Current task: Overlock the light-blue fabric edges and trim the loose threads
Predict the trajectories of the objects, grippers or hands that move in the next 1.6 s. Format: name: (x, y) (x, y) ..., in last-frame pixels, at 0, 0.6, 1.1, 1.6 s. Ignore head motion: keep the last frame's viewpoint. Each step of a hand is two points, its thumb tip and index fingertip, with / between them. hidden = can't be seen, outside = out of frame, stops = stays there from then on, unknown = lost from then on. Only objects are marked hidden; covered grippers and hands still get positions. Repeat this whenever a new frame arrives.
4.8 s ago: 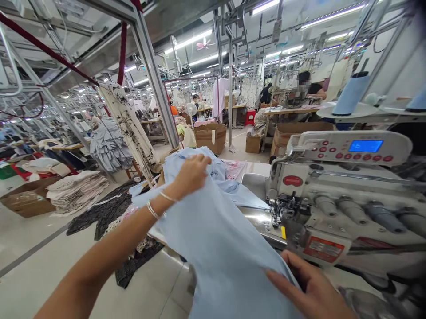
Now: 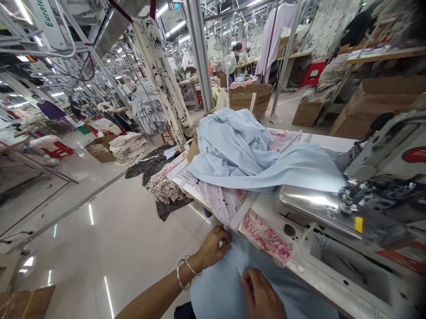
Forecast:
light-blue fabric piece: (230, 284) (236, 288) outside (269, 243)
left hand: (230, 244)/(230, 244) (222, 277)/(226, 261) (234, 299)/(235, 307) (227, 129)/(230, 128)
right hand: (245, 277)/(244, 285) (253, 270)/(255, 264) unknown

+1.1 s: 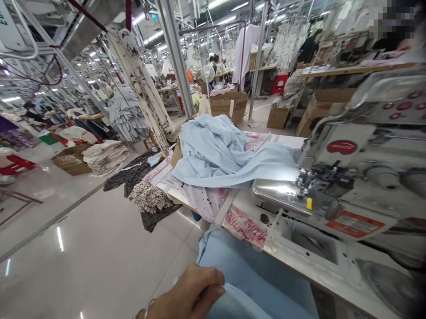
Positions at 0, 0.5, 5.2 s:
light-blue fabric piece: (236, 300) (231, 223) (228, 165)
left hand: (217, 289)/(219, 296) (202, 135)/(206, 134) (164, 114)/(167, 114)

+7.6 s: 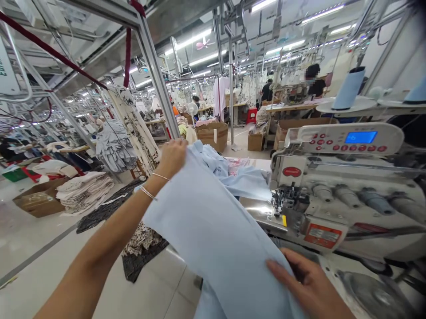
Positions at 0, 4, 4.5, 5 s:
light-blue fabric piece: (216, 235) (225, 193) (225, 201) (225, 201)
light-blue fabric piece: hidden (233, 262) (219, 318) (219, 318)
left hand: (186, 156)/(194, 151) (249, 196)/(252, 190) (211, 275)/(210, 276) outside

